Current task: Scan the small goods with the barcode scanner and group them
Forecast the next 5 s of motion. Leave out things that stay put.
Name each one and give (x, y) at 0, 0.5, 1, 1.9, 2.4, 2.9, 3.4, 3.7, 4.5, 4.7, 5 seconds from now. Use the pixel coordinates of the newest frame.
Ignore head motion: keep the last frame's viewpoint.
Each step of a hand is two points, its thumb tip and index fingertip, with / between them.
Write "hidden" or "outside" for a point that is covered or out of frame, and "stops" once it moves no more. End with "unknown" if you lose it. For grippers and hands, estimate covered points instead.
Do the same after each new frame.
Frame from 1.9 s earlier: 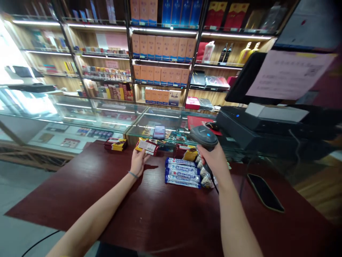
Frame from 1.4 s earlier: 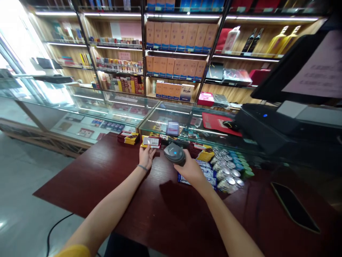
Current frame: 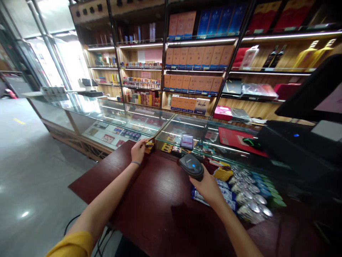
dark gray barcode scanner: (192, 167) (193, 167) (193, 166) (254, 161) (300, 168) (289, 164) (240, 159) (203, 163) (187, 171) stops
maroon and yellow packet: (220, 165) (220, 165) (220, 165) (220, 165) (220, 165) (222, 166) (174, 154) (166, 154) stops
left hand: (146, 144)/(145, 141) (148, 151)/(149, 147) (149, 154)/(151, 146) (195, 158)/(200, 151) (223, 173)/(230, 167) (214, 169)/(222, 167) (173, 156)/(170, 153) (165, 155)/(163, 153) stops
right hand: (190, 176)/(191, 167) (191, 177)/(192, 166) (192, 176)/(193, 166) (245, 168)/(246, 165) (283, 175)/(292, 182) (274, 172)/(281, 176) (233, 166)/(233, 162) (201, 172)/(203, 163) (189, 182)/(190, 169) stops

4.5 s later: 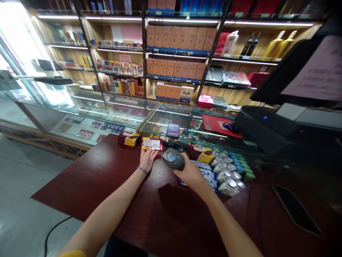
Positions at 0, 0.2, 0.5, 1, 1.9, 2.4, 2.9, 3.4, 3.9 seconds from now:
dark gray barcode scanner: (174, 159) (174, 159) (175, 157) (177, 156) (180, 155) (183, 152) (225, 142) (262, 143) (262, 142)
maroon and yellow packet: (152, 144) (152, 144) (153, 144) (142, 140) (130, 135) stops
left hand: (151, 146)/(149, 144) (151, 146)/(149, 145) (152, 146)/(150, 146) (141, 141)/(142, 138) (130, 143)/(134, 137) (133, 143)/(136, 135) (174, 145)/(177, 136) (208, 159)/(214, 152) (206, 157)/(212, 156)
right hand: (176, 170)/(176, 157) (176, 170)/(177, 156) (176, 168)/(176, 158) (177, 166)/(177, 154) (179, 165)/(180, 154) (182, 162)/(182, 151) (218, 150)/(218, 149) (251, 152)/(254, 156) (250, 151)/(255, 155)

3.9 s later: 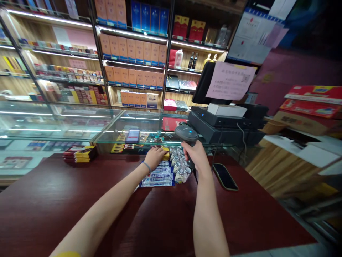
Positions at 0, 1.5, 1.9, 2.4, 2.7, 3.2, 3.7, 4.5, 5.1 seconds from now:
dark gray barcode scanner: (186, 134) (134, 162) (134, 159) (134, 157) (134, 157) (134, 158) (136, 157) (166, 141) (199, 138)
maroon and yellow packet: (162, 151) (115, 156) (114, 156) (103, 149) (78, 146) (78, 151) (79, 148) stops
left hand: (162, 155)/(167, 153) (112, 157)/(108, 158) (112, 158)/(108, 158) (99, 152)/(97, 151) (73, 151)/(74, 147) (79, 157)/(79, 154) (87, 157)/(86, 151) (115, 150)/(118, 144) (163, 156)/(168, 150)
right hand: (180, 143)/(185, 144) (136, 172)/(137, 162) (136, 169)/(137, 160) (133, 167)/(135, 156) (132, 167)/(135, 156) (132, 167)/(134, 157) (134, 165)/(136, 155) (161, 149)/(163, 145) (193, 146)/(198, 149)

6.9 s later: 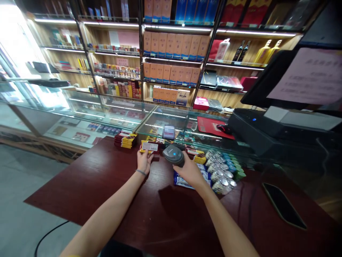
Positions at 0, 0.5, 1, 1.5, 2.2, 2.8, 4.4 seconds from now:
dark gray barcode scanner: (174, 156) (170, 160) (172, 156) (174, 154) (176, 154) (176, 154) (251, 145)
maroon and yellow packet: (150, 147) (150, 146) (151, 147) (134, 135) (127, 137) (127, 134) (127, 134)
left hand: (148, 149)/(144, 149) (148, 148)/(144, 149) (148, 148)/(145, 149) (132, 137)/(130, 135) (127, 142)/(132, 139) (131, 143)/(134, 137) (200, 160)/(203, 159)
right hand: (174, 165)/(176, 156) (172, 170)/(172, 160) (172, 167)/(173, 158) (173, 164)/(174, 153) (173, 163)/(174, 153) (174, 162)/(175, 152) (243, 153)/(248, 158)

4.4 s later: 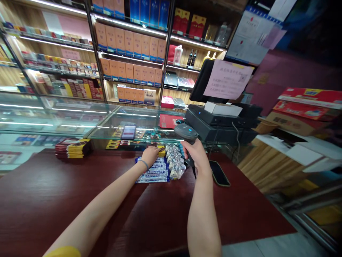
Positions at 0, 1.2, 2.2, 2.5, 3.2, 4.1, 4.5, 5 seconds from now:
dark gray barcode scanner: (186, 133) (147, 142) (128, 158) (127, 156) (130, 153) (131, 152) (147, 141) (174, 135)
maroon and yellow packet: (158, 148) (106, 152) (106, 152) (106, 151) (66, 137) (75, 142) stops
left hand: (160, 154)/(162, 152) (105, 154)/(103, 153) (104, 155)/(100, 152) (105, 154)/(101, 153) (63, 140)/(60, 140) (77, 150)/(71, 144) (83, 146)/(84, 141) (137, 148)/(136, 143)
right hand: (181, 141)/(185, 144) (142, 150)/(146, 144) (128, 168)/(130, 157) (128, 166)/(130, 156) (127, 161)/(130, 151) (128, 161)/(131, 149) (142, 150)/(145, 145) (169, 144)/(173, 144)

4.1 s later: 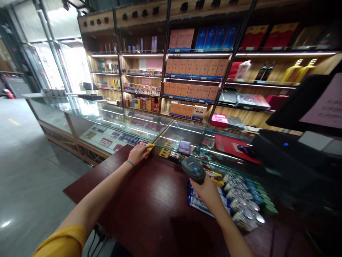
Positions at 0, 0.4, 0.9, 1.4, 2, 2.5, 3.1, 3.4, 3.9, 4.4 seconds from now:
dark gray barcode scanner: (193, 170) (215, 165) (258, 171) (299, 180) (297, 178) (274, 173) (219, 166) (190, 174) (186, 176) (188, 175)
maroon and yellow packet: (213, 175) (213, 175) (213, 175) (213, 175) (215, 176) (198, 163) (165, 160) stops
left hand: (149, 152)/(147, 147) (154, 150)/(154, 147) (198, 168)/(198, 162) (226, 186)/(228, 180) (214, 179)/(220, 179) (197, 166)/(198, 161) (164, 161)/(160, 160) stops
right hand: (191, 178)/(192, 167) (209, 174)/(210, 168) (249, 180)/(255, 182) (283, 188)/(287, 196) (280, 186)/(288, 195) (260, 180)/(266, 188) (212, 173)/(214, 171) (189, 183)/(191, 174) (185, 187)/(187, 179) (187, 185)/(188, 176)

